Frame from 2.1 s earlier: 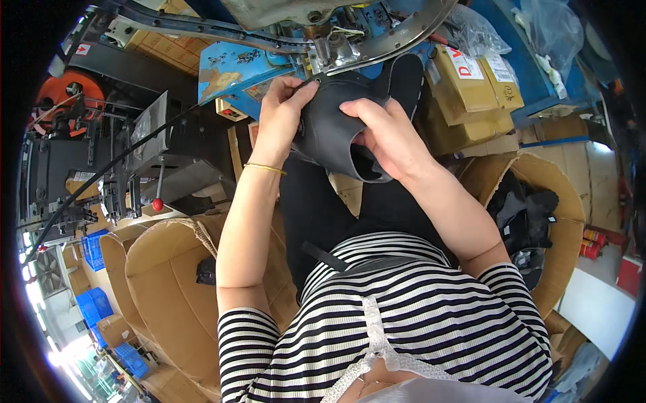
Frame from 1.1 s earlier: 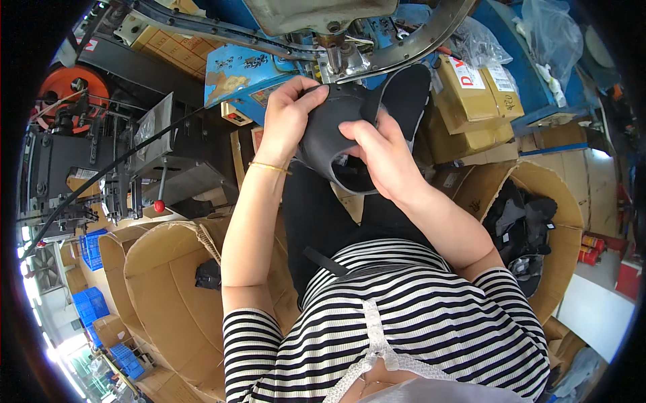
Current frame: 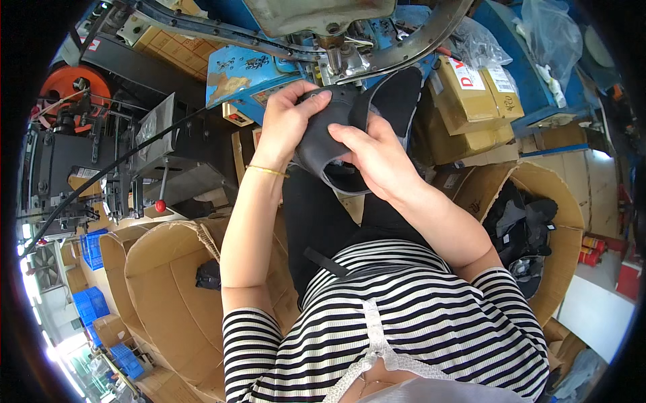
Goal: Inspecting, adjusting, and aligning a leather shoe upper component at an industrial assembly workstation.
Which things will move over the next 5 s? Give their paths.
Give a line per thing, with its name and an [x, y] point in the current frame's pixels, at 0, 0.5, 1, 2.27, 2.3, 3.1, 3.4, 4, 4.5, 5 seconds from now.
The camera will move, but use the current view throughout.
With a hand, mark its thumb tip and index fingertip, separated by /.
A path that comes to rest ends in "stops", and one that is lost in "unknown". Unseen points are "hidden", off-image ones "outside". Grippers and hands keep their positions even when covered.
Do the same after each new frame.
black leather shoe upper: [338, 126] [334, 123] [331, 136] [342, 230] [344, 229] [380, 177] [366, 137] [364, 136] [354, 134] [354, 136]
left hand: [328, 96]/[327, 98] [323, 86]/[320, 93] [325, 92]/[327, 109] [343, 233]/[337, 225] [343, 230]/[336, 223] [333, 201]/[333, 158] [303, 129]/[312, 103] [305, 103]/[318, 88] [287, 108]/[304, 86] [292, 116]/[308, 94]
right hand: [335, 126]/[328, 113] [324, 112]/[318, 99] [333, 141]/[328, 125] [379, 244]/[363, 226] [381, 250]/[363, 226] [402, 169]/[398, 154] [400, 118]/[392, 103] [398, 112]/[390, 110] [389, 107]/[382, 107] [386, 110]/[383, 112]

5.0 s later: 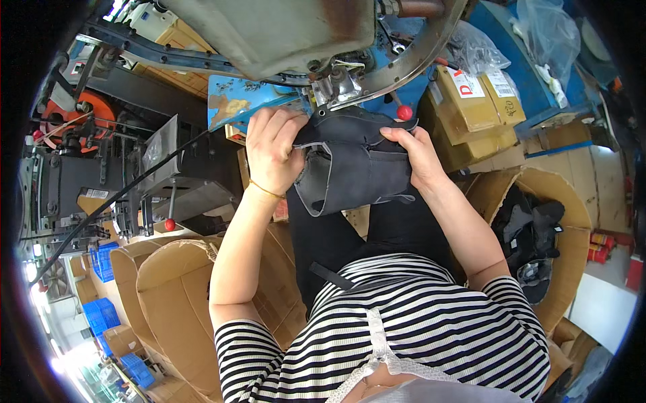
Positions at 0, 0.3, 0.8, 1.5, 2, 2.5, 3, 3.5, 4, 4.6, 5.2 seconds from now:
black leather shoe upper: [353, 158] [353, 155] [350, 155] [345, 156] [344, 156] [343, 156] [340, 160] [332, 163] [336, 161] [330, 164] [329, 166]
left hand: [292, 141]/[305, 119] [285, 141]/[296, 121] [288, 145]/[293, 128] [291, 147]/[288, 134] [294, 148]/[289, 135] [293, 143]/[287, 132] [268, 153]/[286, 124] [324, 123]/[321, 125] [326, 117]/[319, 120] [322, 113]/[320, 121] [325, 112]/[315, 117]
right hand: [385, 130]/[382, 131] [383, 125]/[379, 123] [375, 123]/[371, 124] [363, 118]/[363, 115] [364, 116]/[366, 115] [363, 116]/[363, 113] [364, 126]/[365, 114] [365, 120]/[365, 116] [364, 112]/[364, 111] [354, 121]/[356, 121] [355, 118]/[356, 125]

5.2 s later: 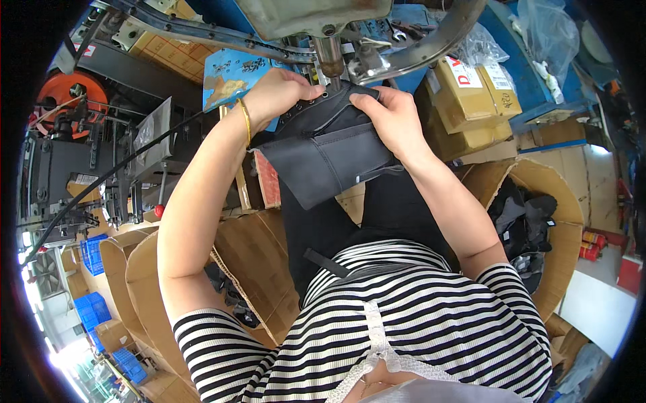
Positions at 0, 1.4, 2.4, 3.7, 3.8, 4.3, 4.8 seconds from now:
black leather shoe upper: hidden [453, 259] [399, 224] [389, 216] [388, 206] [374, 176] [366, 131]
left hand: [325, 90]/[314, 96] [208, 216]/[206, 209] [371, 212]/[379, 195] [371, 252]/[365, 221] [368, 236]/[359, 207] [336, 162]/[329, 153] [319, 87]/[312, 99]
right hand: [356, 96]/[355, 104] [459, 251]/[460, 249] [435, 194]/[444, 179] [424, 202]/[409, 203] [421, 195]/[407, 195] [406, 170]/[392, 167] [402, 109]/[392, 109]

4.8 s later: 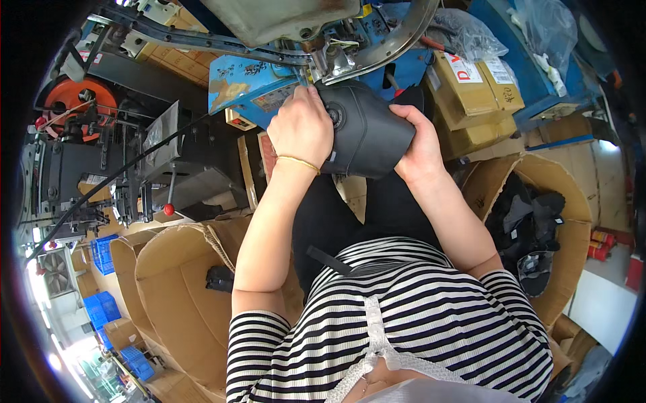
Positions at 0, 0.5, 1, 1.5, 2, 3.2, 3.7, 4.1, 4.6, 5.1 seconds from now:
black leather shoe upper: [361, 130] [364, 135] [361, 133] [352, 132] [354, 131] [336, 127] [336, 126] [327, 125] stops
right hand: [396, 106]/[386, 107] [413, 101]/[385, 107] [397, 108]/[390, 114] [390, 111]/[383, 117] [391, 105]/[381, 110] [351, 101]/[344, 103] [350, 102]/[344, 102] [333, 108]/[331, 102] [332, 109]/[330, 104] [319, 125]/[314, 109]

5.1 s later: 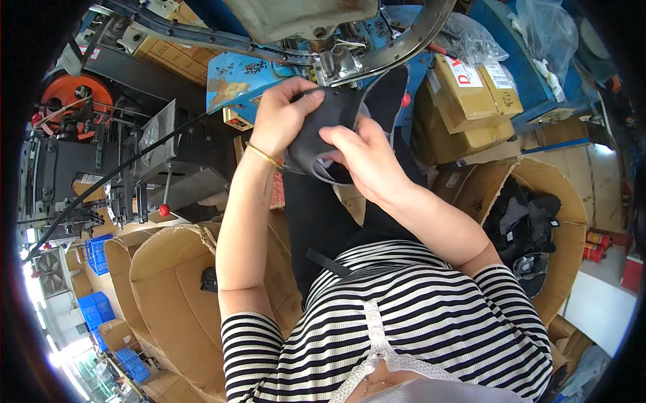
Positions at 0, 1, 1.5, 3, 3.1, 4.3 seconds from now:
black leather shoe upper: [329, 131] [341, 169] [290, 202] [366, 146] [364, 134] [361, 135]
left hand: [320, 95]/[320, 94] [330, 132]/[321, 151] [326, 240]/[326, 233] [305, 155]/[313, 133] [303, 124]/[308, 107] [295, 108]/[307, 89]
right hand: [324, 129]/[318, 113] [328, 212]/[323, 189] [322, 250]/[309, 227] [393, 128]/[389, 119] [398, 107]/[394, 96] [395, 109]/[391, 108]

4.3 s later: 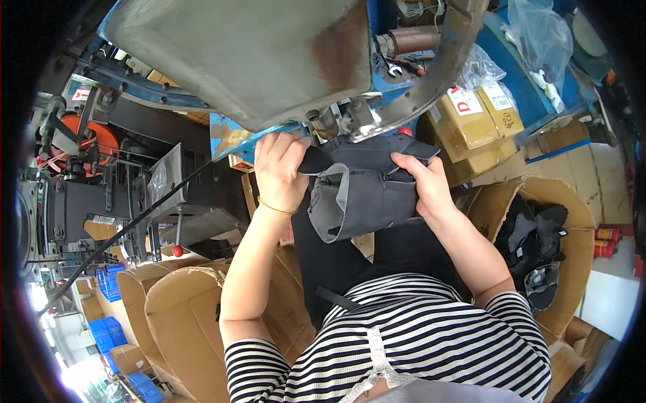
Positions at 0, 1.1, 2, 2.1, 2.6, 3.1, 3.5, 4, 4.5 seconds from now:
black leather shoe upper: [365, 184] [354, 180] [342, 182] [340, 183] [345, 189] [336, 186] [337, 189] [340, 196] [332, 208]
left hand: [299, 160]/[309, 142] [285, 174]/[291, 159] [282, 184]/[278, 169] [285, 185]/[281, 171] [290, 173]/[277, 162] [285, 164]/[271, 152] [276, 181]/[272, 170] [282, 183]/[270, 174] [281, 156]/[292, 149]
right hand: [397, 155]/[393, 153] [375, 147]/[372, 144] [363, 139]/[359, 133] [362, 140]/[358, 135] [365, 144]/[362, 147] [363, 152]/[359, 155] [354, 143]/[355, 141] [362, 144]/[356, 147] [354, 155]/[345, 154]

